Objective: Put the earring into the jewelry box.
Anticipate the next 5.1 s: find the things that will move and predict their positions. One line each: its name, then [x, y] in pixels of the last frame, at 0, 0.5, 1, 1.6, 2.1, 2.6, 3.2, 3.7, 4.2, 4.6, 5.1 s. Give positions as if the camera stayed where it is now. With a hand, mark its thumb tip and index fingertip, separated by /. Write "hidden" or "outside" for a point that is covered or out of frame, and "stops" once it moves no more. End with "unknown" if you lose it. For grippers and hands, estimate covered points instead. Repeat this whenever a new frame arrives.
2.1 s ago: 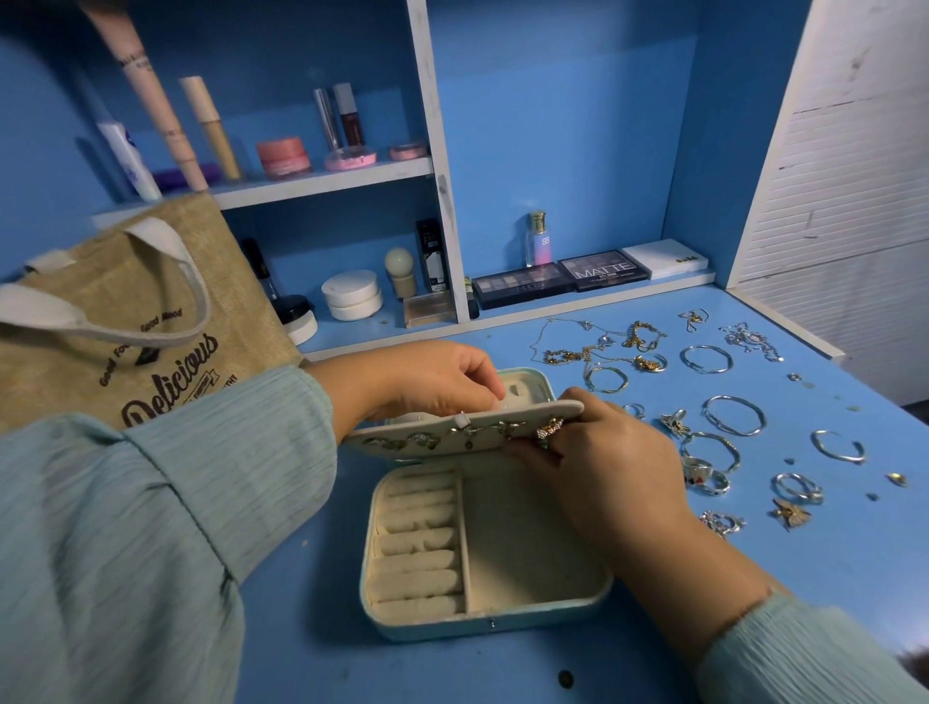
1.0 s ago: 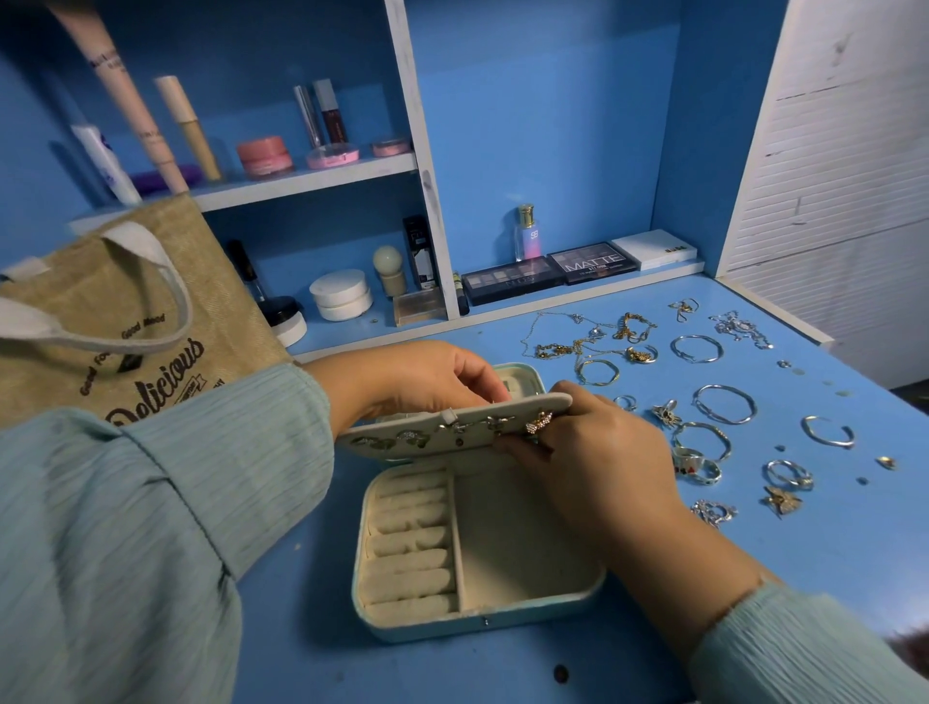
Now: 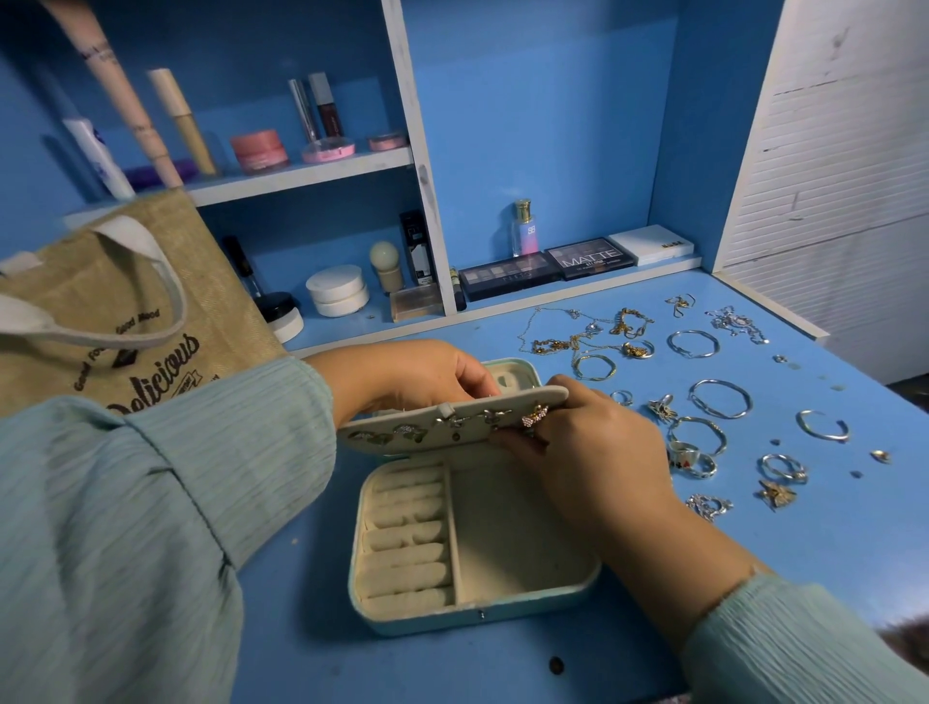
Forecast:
jewelry box's cream earring flap: [451, 421] [452, 420] [451, 419] [452, 419] [455, 417] [456, 416] [452, 414] [465, 420] [510, 407] [519, 424] [526, 458]
left hand: [489, 419]/[502, 414] [478, 418]/[490, 420] [474, 413]/[484, 422] [473, 412]/[483, 424] [471, 417]/[485, 422] [471, 409]/[481, 418] [475, 407]/[488, 418] [507, 381]/[514, 381] [499, 407]/[511, 401] [505, 448]/[519, 435] [514, 502]/[531, 472]
right hand: [497, 429]/[539, 442] [496, 440]/[536, 439] [495, 432]/[532, 442] [494, 442]/[534, 444] [495, 448]/[534, 447] [499, 445]/[535, 443] [495, 442]/[531, 456] [514, 445]/[537, 450] [531, 462]/[529, 467] [575, 427]/[574, 407] [600, 468]/[564, 461]

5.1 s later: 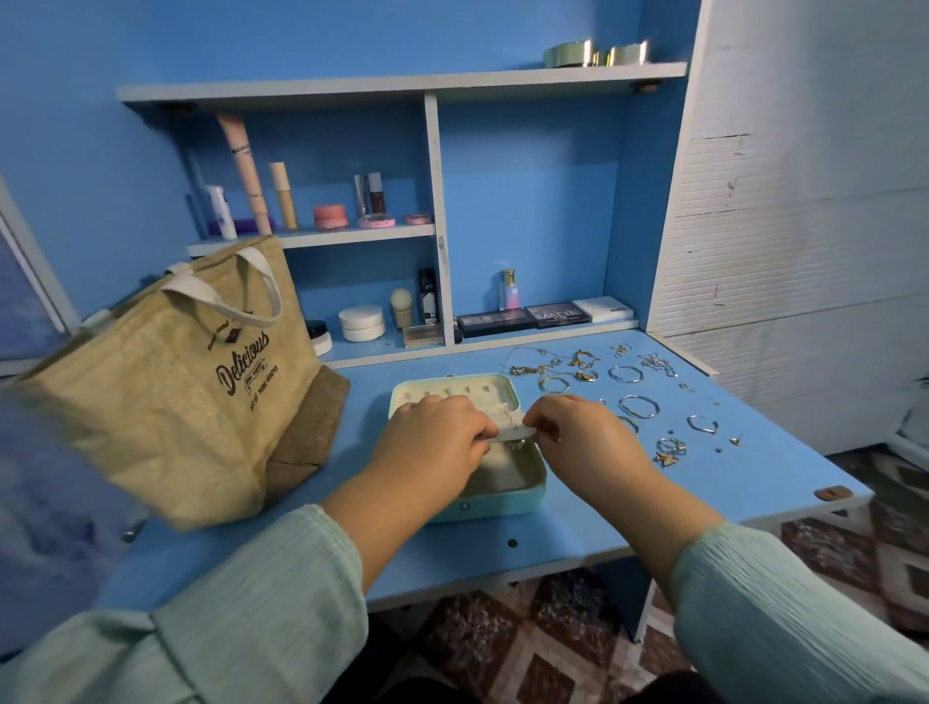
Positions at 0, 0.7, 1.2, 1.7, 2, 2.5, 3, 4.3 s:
jewelry box's cream earring flap: [501, 433] [432, 445] stops
small gold stud earring: [734, 441] [734, 441] [734, 441] [734, 441] [733, 439] [737, 433] [738, 429] [744, 421]
left hand: [492, 428]/[503, 419] [610, 419]/[608, 426] [679, 401]/[686, 404] [651, 405]/[668, 405] [654, 413]/[671, 417] [668, 411]/[673, 424] [667, 406]/[676, 413] [701, 388]/[706, 399]
right hand: [546, 418]/[525, 418] [647, 424]/[649, 438] [785, 433]/[759, 426] [736, 438]/[724, 428] [728, 439]/[728, 437] [737, 428]/[735, 430] [741, 424]/[734, 419] [741, 416]/[742, 422]

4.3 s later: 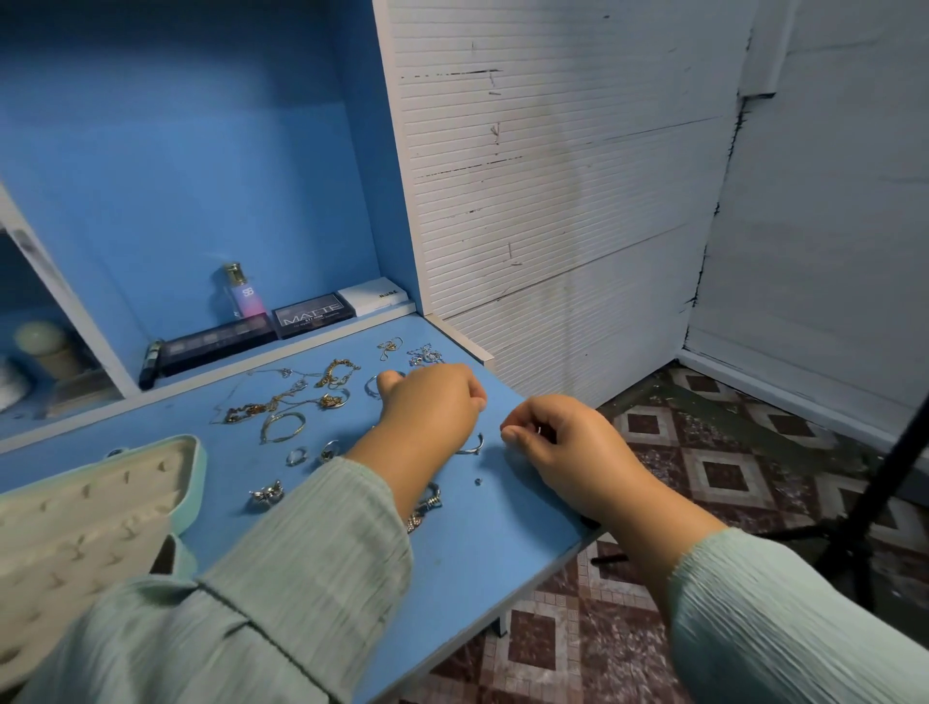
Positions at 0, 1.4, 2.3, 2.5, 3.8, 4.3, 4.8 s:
jewelry box's cream earring flap: [65, 588] [143, 550] [119, 465] [131, 458] [157, 447] stops
small gold stud earring: [504, 430] [84, 646] [97, 524] [93, 538] [41, 549] [48, 552] [34, 545]
left hand: [463, 388]/[473, 400] outside outside outside outside outside outside
right hand: [500, 425]/[500, 433] [64, 648]/[47, 691] [81, 532]/[86, 535] [67, 538]/[65, 536] [14, 542]/[29, 552] [32, 545]/[27, 560] [5, 530]/[42, 531]

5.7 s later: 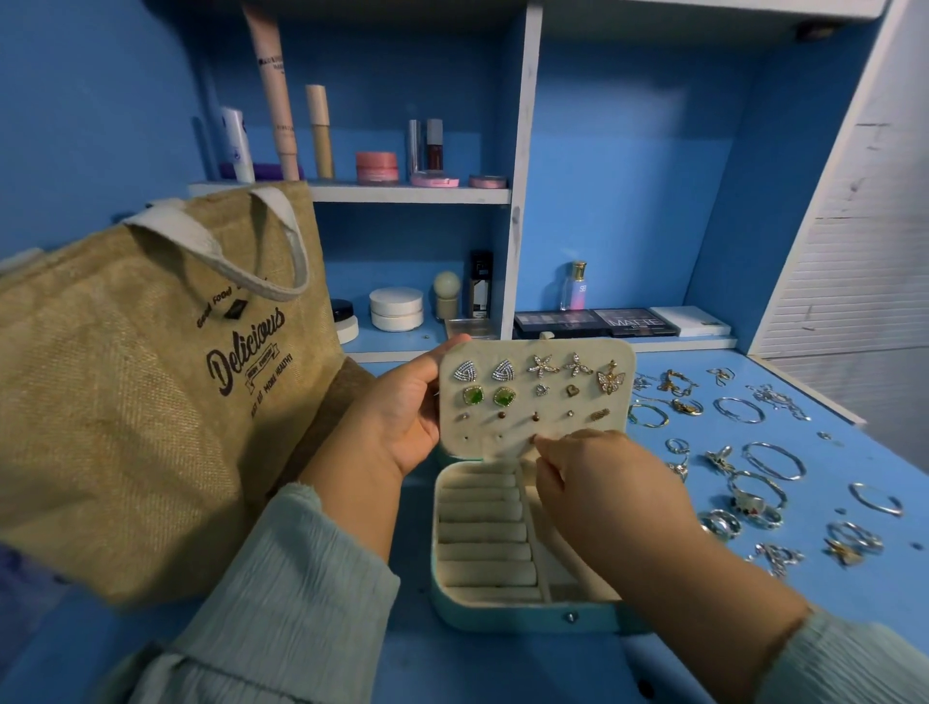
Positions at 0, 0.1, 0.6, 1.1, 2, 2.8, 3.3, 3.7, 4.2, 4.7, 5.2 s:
jewelry box's cream earring flap: [536, 396] [537, 399] [539, 406] [537, 411] [548, 456] [544, 434] [539, 433] stops
left hand: [469, 344]/[485, 357] [471, 343]/[488, 359] [476, 386]/[494, 367] [511, 404]/[524, 409] [545, 445]/[562, 446] [538, 430]/[543, 434] [531, 418]/[542, 430] [530, 415]/[542, 429] [529, 426]/[532, 436] [526, 423]/[536, 430] [521, 433]/[536, 441]
right hand: [537, 442]/[529, 447] [541, 447]/[523, 427] [531, 475]/[527, 418] [528, 495]/[526, 425] [505, 520]/[512, 450] [502, 520]/[516, 446] [501, 518]/[518, 446] [501, 518]/[521, 438] stops

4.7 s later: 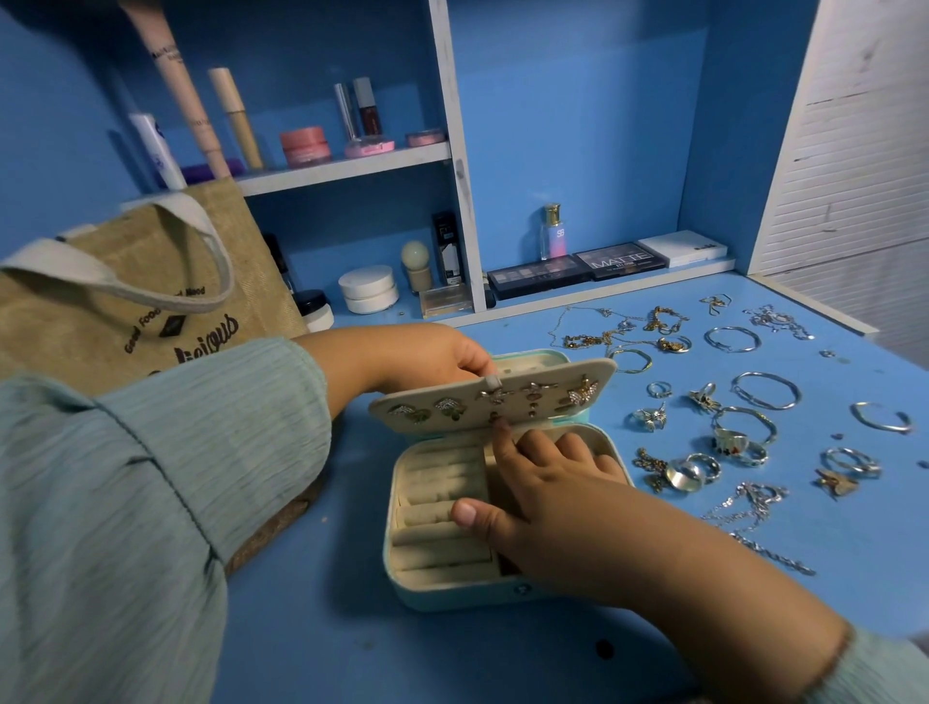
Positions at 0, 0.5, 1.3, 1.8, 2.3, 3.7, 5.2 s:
jewelry box's cream earring flap: [492, 396] [491, 399] [491, 393] [488, 386] [490, 393] [489, 374] [488, 374]
left hand: [486, 393]/[500, 398] [483, 404]/[500, 409] [464, 398]/[482, 411] unknown
right hand: [449, 501]/[483, 408] [448, 500]/[482, 407] [448, 497]/[482, 405] [451, 493]/[484, 400] [451, 494]/[482, 404] [489, 432]/[472, 367] [485, 440]/[477, 366]

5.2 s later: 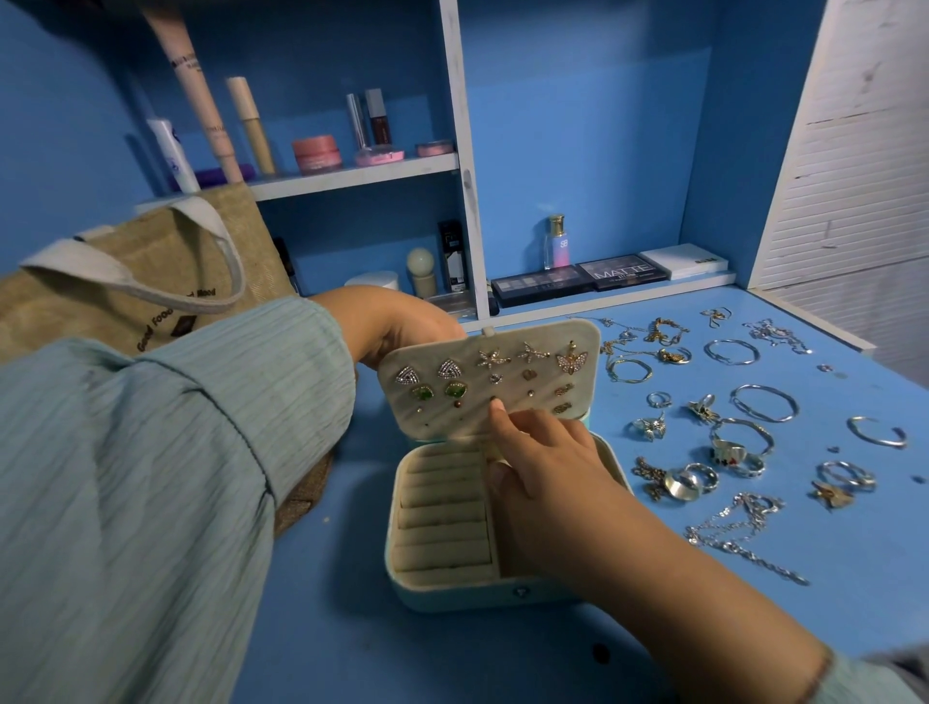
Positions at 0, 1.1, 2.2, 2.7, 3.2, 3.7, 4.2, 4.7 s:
jewelry box's cream earring flap: [491, 380] [490, 386] [561, 442] [571, 455] [477, 467] stops
left hand: [455, 388]/[456, 394] [523, 288]/[526, 325] [542, 453]/[563, 426] [563, 476]/[588, 439] [757, 460]/[750, 451] [815, 420]/[812, 413] [854, 469]/[827, 461] [838, 467]/[819, 471]
right hand: [487, 445]/[480, 372] [493, 435]/[478, 382] [631, 437]/[611, 423] [639, 481]/[629, 477] [806, 454]/[819, 488] outside outside/[913, 450] [902, 485]/[889, 473]

